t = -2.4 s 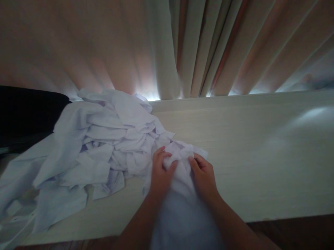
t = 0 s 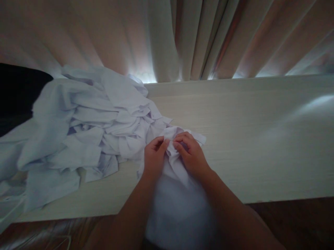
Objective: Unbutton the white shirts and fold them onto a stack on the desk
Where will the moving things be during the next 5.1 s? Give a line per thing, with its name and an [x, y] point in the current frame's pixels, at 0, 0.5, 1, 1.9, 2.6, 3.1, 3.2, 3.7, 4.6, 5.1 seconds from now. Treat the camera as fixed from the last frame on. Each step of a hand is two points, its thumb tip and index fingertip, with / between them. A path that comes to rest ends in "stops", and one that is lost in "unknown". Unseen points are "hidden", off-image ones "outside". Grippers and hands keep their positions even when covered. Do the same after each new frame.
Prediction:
left hand: [170, 140]/[171, 141] [171, 142]/[170, 137] [171, 141]/[172, 143] [175, 145]/[175, 141] [175, 144]/[174, 142] [175, 144]/[173, 144] [175, 144]/[173, 144] [176, 146]/[173, 147] [174, 147]/[174, 145] [172, 148]/[173, 144]
right hand: [174, 143]/[173, 145] [177, 141]/[174, 142] [174, 143]/[172, 146] [176, 142]/[176, 145] [176, 143]/[174, 136] [176, 143]/[177, 142] stops

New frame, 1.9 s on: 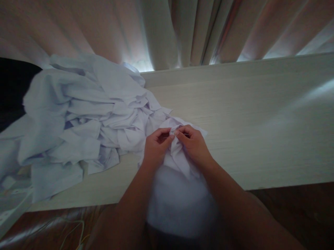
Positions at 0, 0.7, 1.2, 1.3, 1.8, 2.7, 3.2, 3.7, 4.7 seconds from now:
left hand: [175, 135]/[175, 132] [175, 134]/[174, 132] [174, 135]/[173, 134] [175, 135]/[173, 135] [176, 136]/[173, 137] [174, 137]/[174, 135] [172, 138]/[173, 135] [170, 136]/[171, 141] [146, 127]/[151, 121]
right hand: [176, 133]/[176, 135] [176, 134]/[173, 127] [175, 133]/[177, 132] [176, 133]/[177, 133] [177, 135]/[177, 136] [175, 135]/[175, 136] [175, 132]/[175, 134] [174, 134]/[174, 134] [164, 155]/[168, 145]

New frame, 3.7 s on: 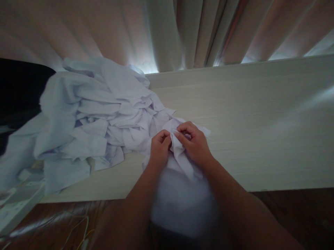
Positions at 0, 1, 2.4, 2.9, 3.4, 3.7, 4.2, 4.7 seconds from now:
white shirt: [182, 183] [178, 180] [220, 154] [226, 153] [198, 157] [194, 156] [189, 159] [203, 147]
left hand: [173, 135]/[174, 141] [150, 127]/[155, 121] [192, 153]/[186, 132] [174, 146]/[161, 130] [157, 133]/[156, 130] [165, 141]/[163, 135] [159, 133]/[163, 128] [171, 134]/[171, 127]
right hand: [177, 133]/[177, 134] [167, 153]/[172, 145] unknown

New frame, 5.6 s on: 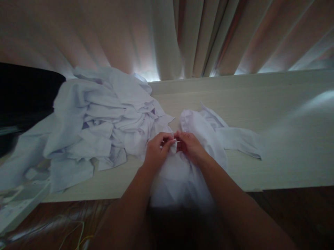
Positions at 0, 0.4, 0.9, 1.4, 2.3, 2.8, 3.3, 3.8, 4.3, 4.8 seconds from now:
white shirt: [204, 146] [206, 146] [202, 148] stops
left hand: [174, 140]/[173, 141] [165, 137]/[164, 134] [165, 136]/[161, 136] [172, 140]/[169, 135] [166, 135]/[166, 139] [171, 140]/[169, 140] [173, 139]/[171, 139] [173, 140]/[171, 140] stops
right hand: [176, 134]/[172, 141] [177, 133]/[175, 137] [170, 142]/[168, 137] [174, 137]/[173, 137] [174, 140]/[169, 140] stops

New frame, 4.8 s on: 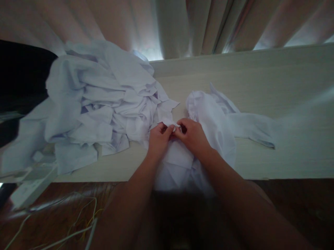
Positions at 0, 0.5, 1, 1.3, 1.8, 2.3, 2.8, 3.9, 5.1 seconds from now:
left hand: [176, 126]/[173, 128] [174, 125]/[173, 132] [173, 125]/[172, 132] [173, 125]/[170, 132] [173, 126]/[172, 128] [172, 127]/[172, 129] [174, 127]/[173, 131] [174, 129]/[171, 136] [176, 126]/[176, 127]
right hand: [177, 129]/[177, 131] [175, 129]/[174, 136] [175, 127]/[168, 129] [176, 127]/[171, 132] [174, 128]/[170, 131] [177, 127]/[175, 134] [176, 129]/[175, 126] [176, 131]/[175, 131] [177, 126]/[176, 127]

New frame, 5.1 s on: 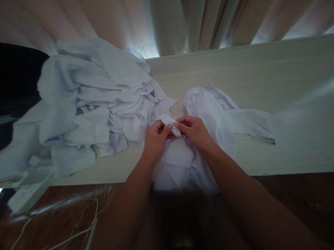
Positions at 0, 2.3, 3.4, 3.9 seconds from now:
white shirt: [211, 133] outside hidden hidden

